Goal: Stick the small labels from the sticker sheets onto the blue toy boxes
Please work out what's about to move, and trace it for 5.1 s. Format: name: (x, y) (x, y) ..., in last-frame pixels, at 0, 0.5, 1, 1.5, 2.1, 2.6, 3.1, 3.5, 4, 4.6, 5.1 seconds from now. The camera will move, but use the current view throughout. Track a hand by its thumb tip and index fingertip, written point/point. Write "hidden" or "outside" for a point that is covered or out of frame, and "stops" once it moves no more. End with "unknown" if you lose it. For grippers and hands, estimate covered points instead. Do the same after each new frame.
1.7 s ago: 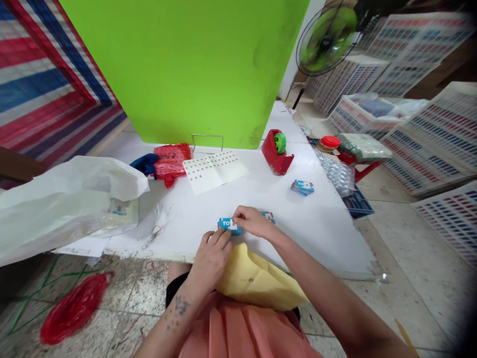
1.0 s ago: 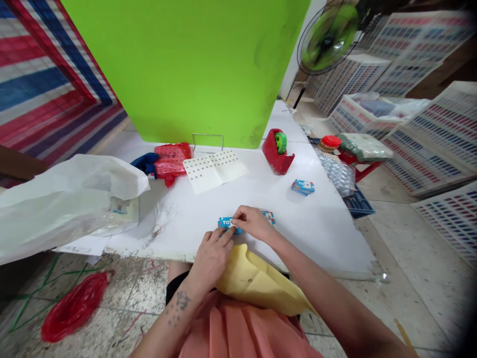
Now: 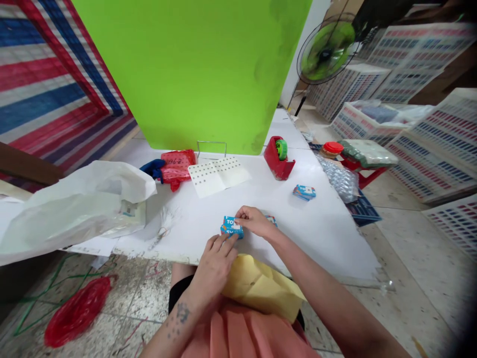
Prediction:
yellow backing sheet: (259, 285) (259, 285) (270, 293) (275, 294) (270, 290) (278, 293) (306, 331) outside hidden hidden hidden
blue TOYS card: (233, 223) (233, 221) (235, 222) (235, 221) (234, 218) (268, 228) stops
small white label: (238, 223) (237, 222) (238, 223) (238, 222) (258, 226) (272, 228) stops
left hand: (230, 255)/(236, 254) (227, 250)/(232, 249) (230, 263)/(237, 262) (229, 266)/(240, 266) (230, 255)/(238, 256) (240, 266)/(243, 276) (255, 267)/(261, 269) outside outside (255, 329)/(260, 331) (199, 185)/(196, 183)
right hand: (235, 222)/(236, 221) (236, 218)/(237, 217) (236, 220)/(238, 218) (237, 219)/(240, 219) (237, 217)/(240, 216) (271, 223)/(266, 218) (323, 302)/(316, 308) outside unknown

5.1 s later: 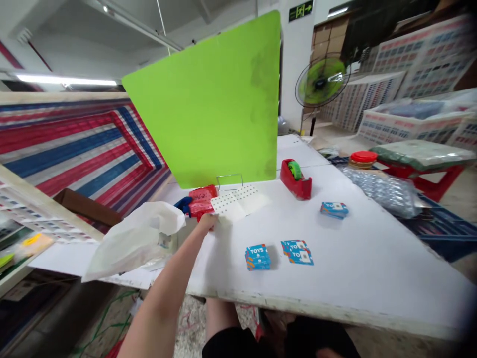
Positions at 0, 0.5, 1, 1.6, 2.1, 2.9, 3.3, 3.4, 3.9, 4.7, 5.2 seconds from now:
white sticker sheet: (238, 202) (230, 196) (293, 336) (283, 353) (281, 349) (266, 349) (265, 347) (264, 344) (267, 351) (266, 352) (264, 346)
small white label: hidden hidden hidden hidden hidden hidden hidden hidden hidden (293, 324) (278, 282)
left hand: (221, 214)/(218, 213) (216, 187)/(213, 185) (228, 309)/(227, 301) (228, 312)/(232, 311) (222, 307)/(224, 318) (258, 314)/(265, 325) (255, 312)/(264, 324) (254, 310)/(261, 323) (260, 314)/(268, 327) (263, 310)/(266, 330) (255, 299)/(257, 318)

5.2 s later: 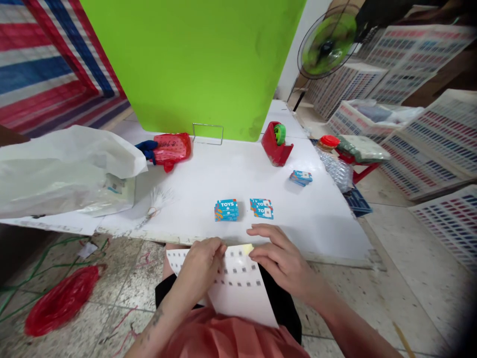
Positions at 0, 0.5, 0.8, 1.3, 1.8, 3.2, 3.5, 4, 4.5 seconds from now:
white sticker sheet: (226, 280) (225, 268) (214, 248) (213, 251) (213, 250) (212, 252) (212, 253) (211, 254) (213, 251)
small white label: (247, 229) (241, 206) (233, 203) stops
left hand: (220, 244)/(220, 259) (225, 238)/(231, 240) (224, 233)/(230, 233) (225, 235)/(231, 230) (225, 233)/(231, 230) (225, 230)/(232, 228) (226, 230)/(232, 228) (227, 230)/(232, 228) (230, 238)/(232, 239)
right hand: (261, 256)/(252, 260) (243, 204)/(240, 203) (235, 199)/(232, 200) (234, 202)/(231, 202) (234, 201)/(230, 201) (234, 201)/(231, 202) (235, 202)/(227, 194) (228, 204)/(229, 202) (229, 201)/(232, 201)

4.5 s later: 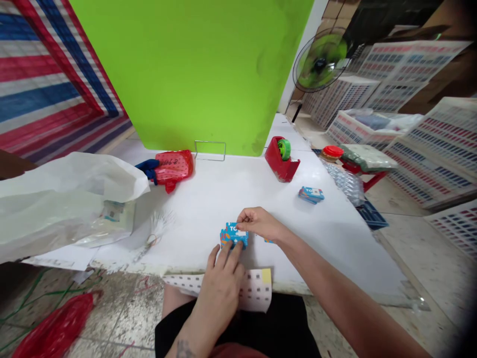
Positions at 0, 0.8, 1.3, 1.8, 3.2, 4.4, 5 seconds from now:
white sticker sheet: (221, 288) (225, 294) (238, 303) (238, 304) (221, 303) (216, 289) (215, 295)
blue TOYS card: (236, 231) (275, 235) (274, 236) (274, 236) (274, 236) hidden hidden
small white label: (241, 232) (263, 234) (279, 236) (279, 236) hidden hidden hidden
small white label: hidden hidden hidden hidden (251, 242) (241, 236) (239, 236)
left hand: (240, 271)/(241, 273) (233, 270)/(239, 278) (228, 264)/(235, 273) (227, 264)/(233, 274) (234, 266)/(239, 267) (233, 264)/(240, 261) (235, 264)/(240, 263)
right hand: (236, 227)/(238, 225) (270, 235)/(266, 233) (258, 263)/(249, 253) (262, 259)/(249, 249) (257, 241)/(257, 244) (243, 233)/(243, 233) (242, 232)/(241, 232)

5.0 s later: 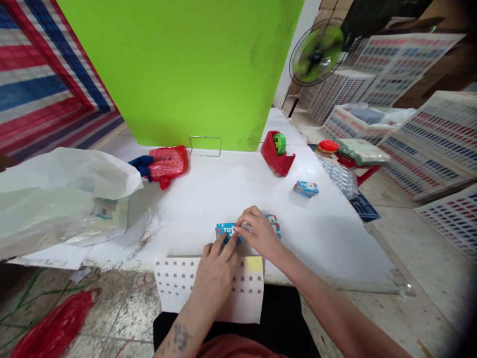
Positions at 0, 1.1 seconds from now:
blue TOYS card: (229, 232) (239, 227)
small white label: (234, 231) (244, 228)
left hand: (231, 258)/(236, 257) (230, 275)/(238, 282)
right hand: (238, 227)/(237, 227) (245, 224)/(243, 216)

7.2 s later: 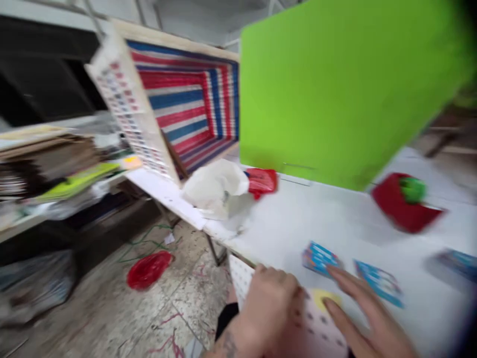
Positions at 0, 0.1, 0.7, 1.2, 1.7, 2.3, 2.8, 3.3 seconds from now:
white sticker sheet: (292, 313) (295, 315) (307, 316) (312, 318) (310, 312) (295, 297) (296, 287) (299, 294)
left hand: (299, 294)/(297, 296) (294, 287)/(296, 294) (304, 286)/(304, 297) (303, 286)/(308, 300) (302, 276)/(300, 293) (311, 290)/(321, 299) (309, 288)/(323, 293) (323, 288)/(330, 291)

